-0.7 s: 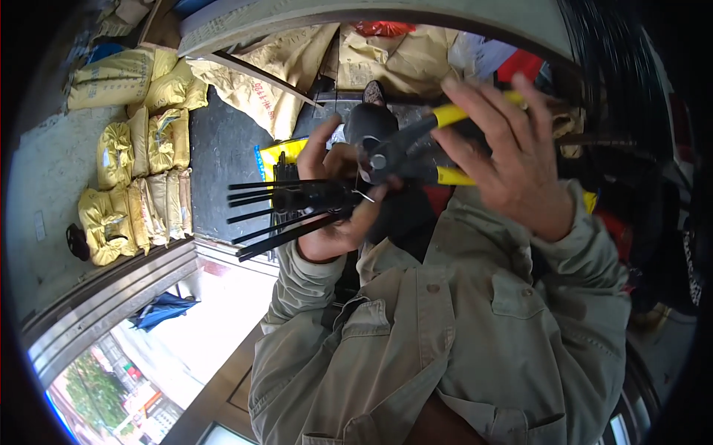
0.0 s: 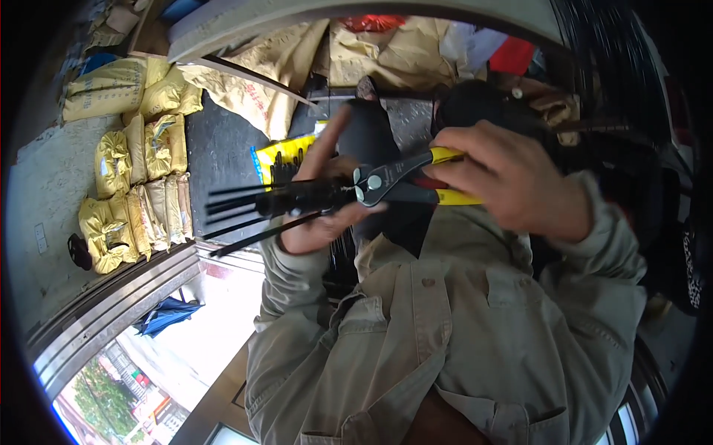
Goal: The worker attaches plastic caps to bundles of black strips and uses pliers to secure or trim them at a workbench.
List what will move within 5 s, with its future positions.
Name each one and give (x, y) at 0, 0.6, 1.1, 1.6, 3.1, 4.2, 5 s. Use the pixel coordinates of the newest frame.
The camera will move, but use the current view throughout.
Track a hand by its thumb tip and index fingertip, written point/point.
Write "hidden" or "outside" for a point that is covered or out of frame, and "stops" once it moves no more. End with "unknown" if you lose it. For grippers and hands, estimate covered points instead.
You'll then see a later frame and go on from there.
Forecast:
yellow-handled end-cutting pliers: (414, 180) (437, 201) (408, 153) (415, 172) outside outside outside
bundle of black ribs with plastic cap: (303, 200) (315, 214) (304, 174) (317, 124) (276, 148) (276, 131) (280, 129)
left hand: (373, 209)/(332, 123) (371, 249)/(384, 172) (329, 186)/(356, 133) (284, 142)/(370, 119) (257, 149)/(303, 119) (258, 132)/(300, 108) (261, 132)/(304, 108)
right hand: (457, 199)/(432, 161) (494, 239)/(441, 181) (461, 155)/(439, 133) (456, 197)/(463, 224) outside outside outside

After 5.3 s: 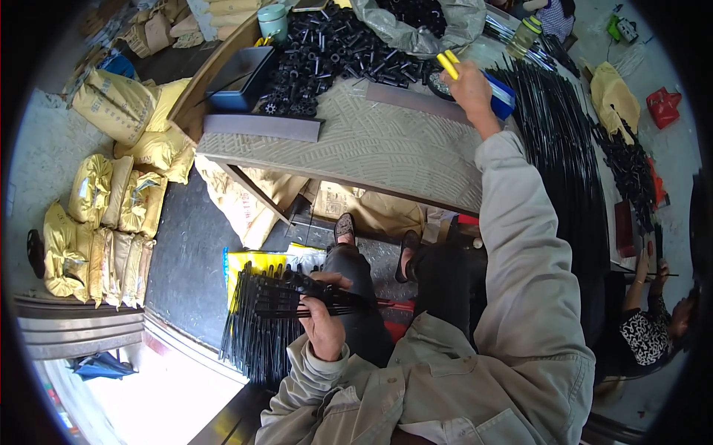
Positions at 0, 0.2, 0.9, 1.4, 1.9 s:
yellow-handled end-cutting pliers: (452, 65) (448, 111) (443, 289) (437, 282) (403, 316)
bundle of black ribs with plastic cap: (312, 298) (309, 310) (340, 350) (336, 350) (315, 333)
left hand: (300, 295)/(331, 279) (309, 305)/(346, 290) (348, 350)/(353, 319) (354, 361)/(358, 320) (327, 347)/(349, 314)
right hand: (443, 77)/(447, 72) (418, 152)/(419, 148) (379, 365)/(383, 348) (376, 353)/(376, 344) (441, 308)/(432, 299)

